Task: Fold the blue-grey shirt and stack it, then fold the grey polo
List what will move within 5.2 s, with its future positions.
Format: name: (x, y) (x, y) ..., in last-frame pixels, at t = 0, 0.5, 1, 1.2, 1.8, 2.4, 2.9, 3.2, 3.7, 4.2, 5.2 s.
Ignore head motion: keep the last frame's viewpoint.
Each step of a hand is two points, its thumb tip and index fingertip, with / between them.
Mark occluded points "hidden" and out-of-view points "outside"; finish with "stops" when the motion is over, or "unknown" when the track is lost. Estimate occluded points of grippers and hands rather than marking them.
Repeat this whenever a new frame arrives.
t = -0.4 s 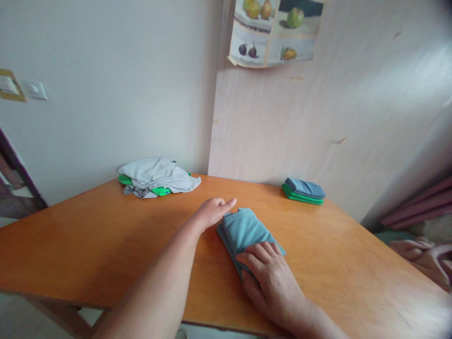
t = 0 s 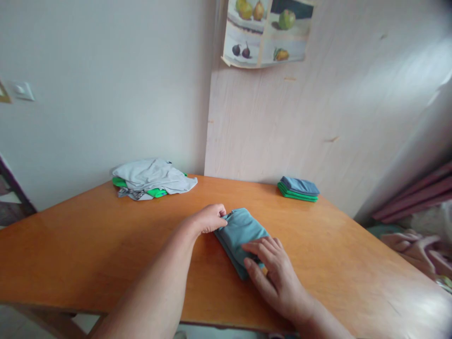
blue-grey shirt: (241, 237) (252, 246) (251, 246) (252, 244) (248, 238) (249, 235) (246, 237) (247, 235) (248, 237) (246, 236) (240, 233)
left hand: (224, 223)/(225, 219) (254, 223)/(255, 213) (257, 235)/(250, 214) (258, 242)/(250, 214) (240, 256)/(255, 234) (245, 245)/(250, 235) (244, 247)/(251, 239) (237, 256)/(247, 255) (233, 256)/(244, 256) (232, 260)/(243, 259) (236, 266)/(229, 260)
right hand: (251, 261)/(243, 252) (287, 239)/(283, 234) (277, 249)/(271, 249) (279, 249)/(273, 247) (278, 251)/(272, 241) (267, 256)/(267, 232) (267, 247)/(262, 236) (273, 250)/(263, 236) (273, 249)/(267, 240) (273, 251)/(268, 241) (252, 262)/(245, 260)

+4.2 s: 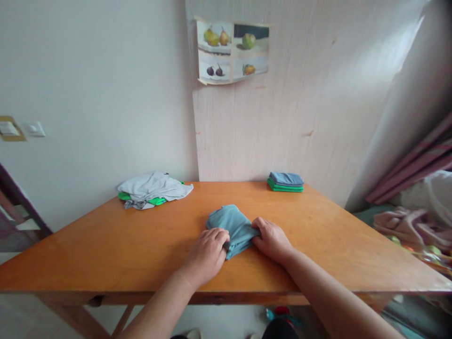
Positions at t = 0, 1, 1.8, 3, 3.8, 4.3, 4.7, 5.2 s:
blue-grey shirt: (233, 228) (226, 226) (230, 227) (235, 233) (235, 236) stops
left hand: (221, 248)/(229, 246) (225, 253)/(219, 248) (214, 216)/(213, 223) (234, 217)/(233, 209) (237, 220)/(233, 208) (238, 222)/(234, 210) (238, 220)/(230, 209) (237, 223)/(225, 213)
right hand: (258, 238)/(253, 230) (238, 247)/(232, 247) (232, 249)/(237, 256) (238, 241)/(238, 248) (258, 232)/(257, 234) (260, 232)/(262, 237) (259, 228)/(256, 230) (267, 225)/(261, 223)

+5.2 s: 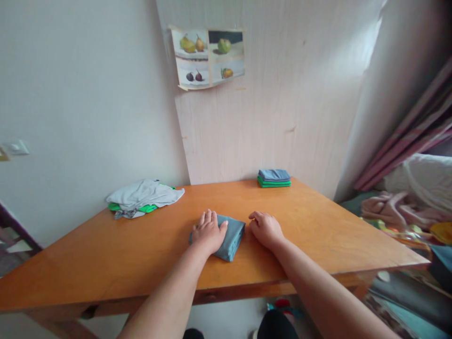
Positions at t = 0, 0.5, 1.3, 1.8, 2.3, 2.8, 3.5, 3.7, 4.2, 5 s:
left hand: (225, 222)/(215, 214) (208, 218)/(207, 215) (218, 232)/(213, 219) (217, 231)/(214, 217) (190, 225)/(193, 215) (200, 240)/(198, 230) (189, 247)/(191, 236) (197, 250)/(201, 240) (210, 264)/(218, 258) (228, 246)/(229, 233)
right hand: (254, 222)/(249, 220) (252, 220)/(249, 222) (227, 252)/(228, 229) (253, 227)/(247, 223) (261, 241)/(256, 242) (253, 251)/(248, 244) (259, 253)/(252, 246) (259, 255)/(252, 247) (247, 275)/(235, 257) (254, 272)/(245, 252)

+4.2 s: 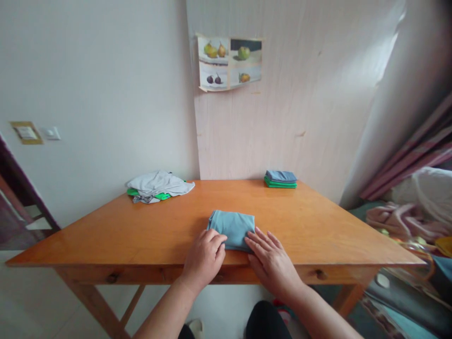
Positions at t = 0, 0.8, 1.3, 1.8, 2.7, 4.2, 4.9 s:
blue-grey shirt: (231, 229) (236, 229) (234, 229) (231, 228) (234, 251) (233, 255) (244, 228)
left hand: (221, 245)/(228, 241) (237, 233)/(237, 222) (241, 251)/(239, 230) (240, 250)/(245, 234) (226, 234)/(231, 223) (214, 224)/(219, 216) (222, 232)/(212, 224)
right hand: (254, 257)/(243, 241) (259, 255)/(252, 237) (267, 262)/(260, 258) (255, 251)/(255, 254) (273, 243)/(268, 229) (254, 280)/(241, 246) (257, 214)/(261, 208)

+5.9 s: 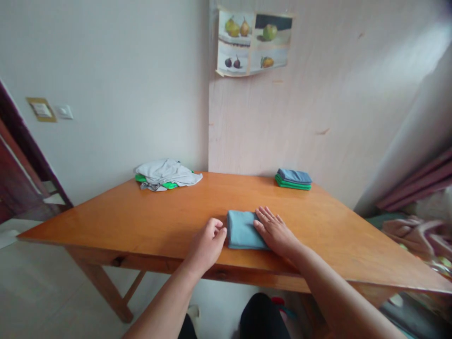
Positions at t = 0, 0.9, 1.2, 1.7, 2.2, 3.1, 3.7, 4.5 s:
blue-grey shirt: (249, 231) (249, 231) (248, 231) (248, 231) (248, 231) (253, 230) (258, 228) (260, 230)
left hand: (225, 229)/(223, 227) (229, 217)/(238, 214) (229, 216)/(238, 214) (230, 213)/(234, 214) (229, 215)/(234, 215) (247, 223)/(244, 210) (272, 231)/(262, 213) (274, 238)/(264, 215)
right hand: (254, 223)/(255, 212) (255, 226)/(253, 213) (254, 226)/(252, 213) (254, 227)/(252, 213) (253, 227)/(251, 213) (279, 209)/(273, 206) (284, 216)/(274, 215) (267, 224)/(261, 216)

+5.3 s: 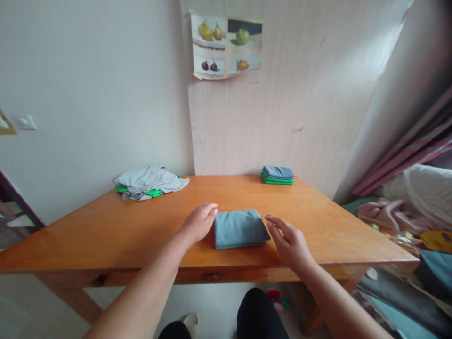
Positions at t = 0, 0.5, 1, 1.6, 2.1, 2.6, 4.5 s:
blue-grey shirt: (240, 229) (239, 228) (248, 240) (271, 268) (273, 260) (269, 252) (280, 165)
left hand: (217, 210)/(220, 207) (235, 217)/(235, 212) (248, 226)/(240, 224) (242, 222)/(242, 230) (252, 222)/(256, 235) (261, 222)/(261, 227) (253, 210)/(249, 203)
right hand: (269, 225)/(262, 220) (251, 244)/(243, 240) (264, 276)/(258, 286) (277, 277)/(277, 275) (283, 269)/(280, 266) (284, 257)/(277, 257) (279, 167)/(280, 167)

